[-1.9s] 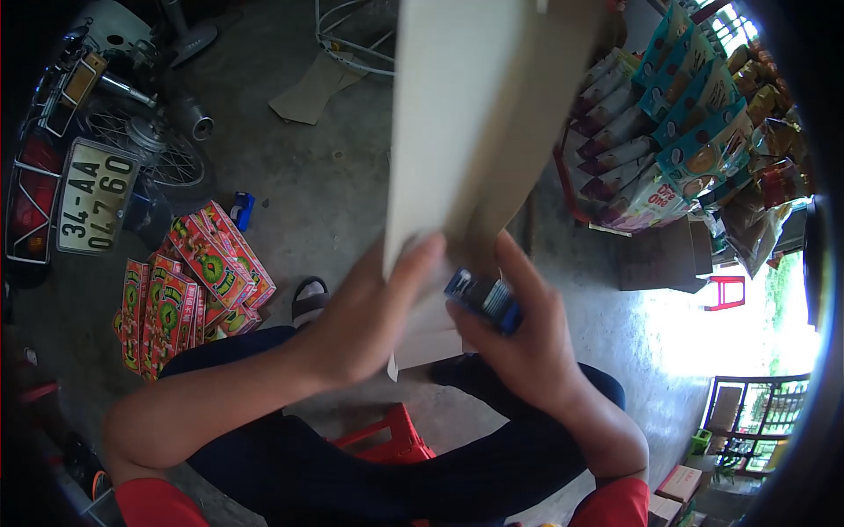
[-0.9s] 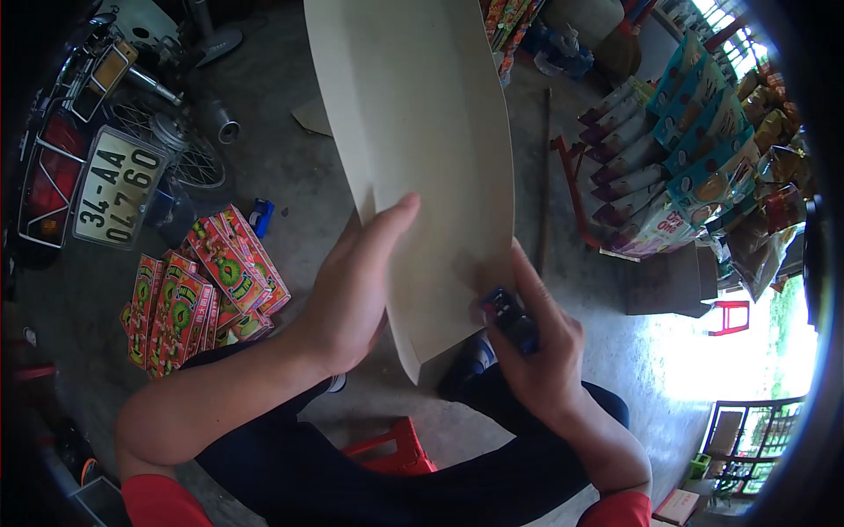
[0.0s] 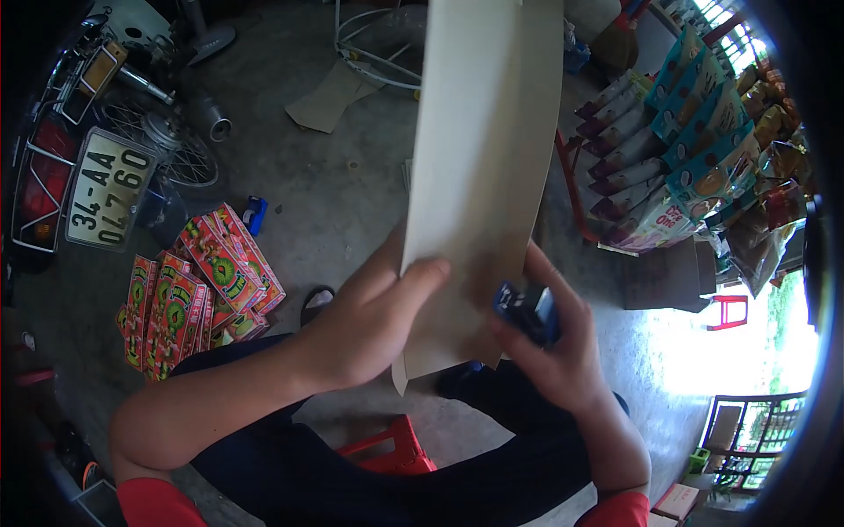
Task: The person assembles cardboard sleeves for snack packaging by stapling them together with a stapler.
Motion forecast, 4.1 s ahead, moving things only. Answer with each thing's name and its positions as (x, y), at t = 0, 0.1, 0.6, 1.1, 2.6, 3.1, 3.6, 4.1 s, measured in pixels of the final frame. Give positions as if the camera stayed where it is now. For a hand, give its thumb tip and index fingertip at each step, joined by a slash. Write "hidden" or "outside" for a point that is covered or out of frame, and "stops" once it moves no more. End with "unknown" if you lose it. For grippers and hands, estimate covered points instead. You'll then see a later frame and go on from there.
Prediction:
beige cardboard sleeve: (481, 165) (499, 167) (519, 214) (407, 255) (450, 319) (451, 319) (473, 310) (483, 310)
blue and black stapler: (527, 312) (508, 322) (598, 252) (504, 318) (512, 344) (522, 340) (550, 307) (528, 350)
left hand: (439, 262)/(457, 227) (449, 279)/(463, 231) (461, 298)/(476, 268) (282, 122)/(412, 146) (471, 254)/(488, 221) (468, 245)/(504, 234) (496, 321)/(482, 237) (489, 389)/(513, 255)
right hand: (500, 331)/(520, 241) (488, 339)/(510, 245) (559, 256)/(567, 229) (473, 339)/(474, 300) (492, 345)/(495, 280) (503, 338)/(509, 275) (583, 267)/(514, 273) (556, 279)/(500, 344)

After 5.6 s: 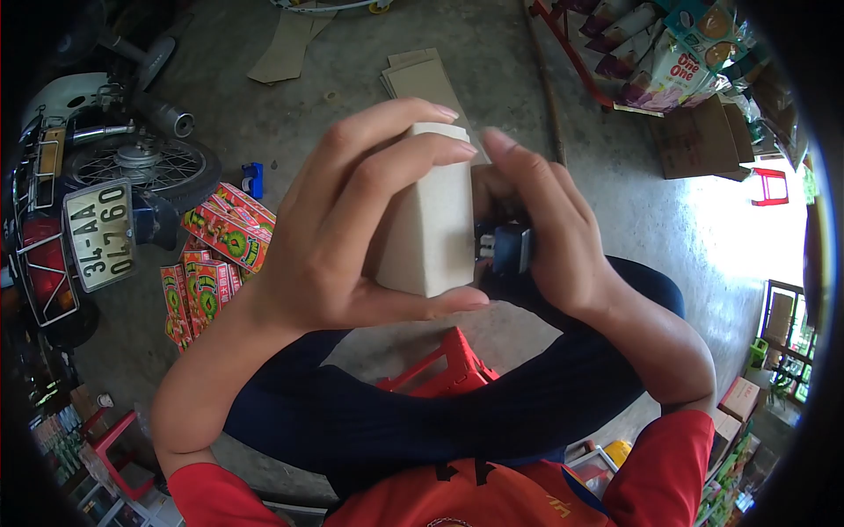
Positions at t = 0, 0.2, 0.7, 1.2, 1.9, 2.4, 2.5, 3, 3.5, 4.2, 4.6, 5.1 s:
beige cardboard sleeve: (429, 217) (437, 233) (468, 274) (473, 288) (445, 115) (302, 175) (303, 179) (405, 172) (391, 186) (402, 223) (398, 187) (415, 202)
blue and black stapler: (505, 248) (510, 230) (535, 221) (530, 229) (474, 303) (425, 374) (425, 353) (540, 199) (541, 183) (526, 201) (536, 203) (499, 245)
left hand: (474, 310)/(457, 146) (476, 336)/(461, 153) (493, 333)/(511, 214) (493, 341)/(512, 235) (268, 71)/(360, 81) (166, 78)/(299, 50) (173, 79)/(316, 56) (435, 223)/(420, 122) (371, 155)/(427, 112) (345, 162)/(442, 118) (397, 222)/(415, 95) (445, 301)/(398, 91)
right hand: (503, 138)/(471, 222) (517, 112)/(480, 222) (547, 105)/(508, 199) (545, 104)/(509, 197) (467, 305)/(447, 269) (435, 362)/(411, 349) (434, 345)/(405, 322) (474, 250)/(433, 107) (493, 203)/(483, 114) (488, 210)/(474, 103) (486, 233)/(470, 152) (512, 147)/(488, 235)

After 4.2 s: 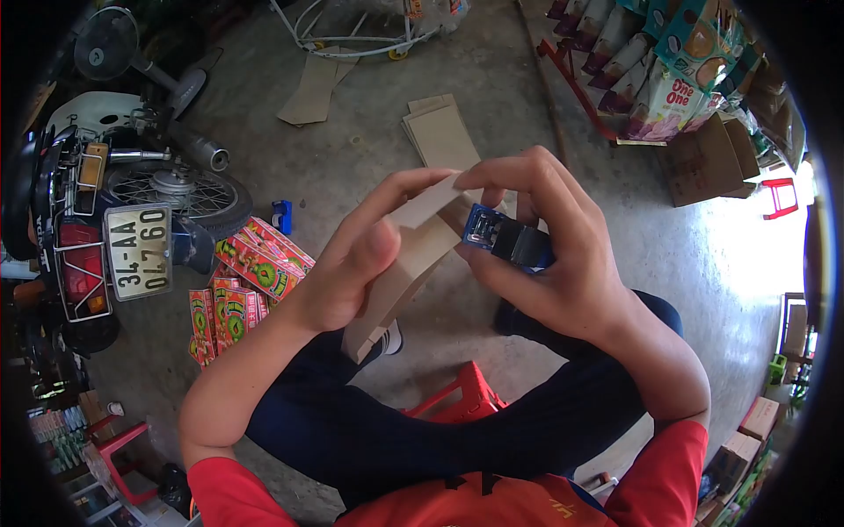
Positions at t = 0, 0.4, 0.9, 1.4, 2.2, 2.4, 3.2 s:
beige cardboard sleeve: (415, 257) (412, 231) (425, 241) (448, 255) (456, 289) (470, 294) (435, 227)
blue and black stapler: (508, 238) (514, 240) (492, 275) (506, 295) (523, 273) (532, 266) (507, 221)
left hand: (377, 215)/(448, 175) (409, 254)/(426, 157) (449, 319)/(412, 159) (473, 319)/(452, 179) (482, 350)/(473, 218) (484, 353)/(490, 234) (446, 290)/(429, 150)
right hand: (482, 247)/(465, 169) (476, 263)/(463, 204) (498, 197)/(485, 268) (502, 201)/(487, 267) (530, 168)/(493, 252) (540, 162)/(509, 253) (457, 233)/(462, 238)

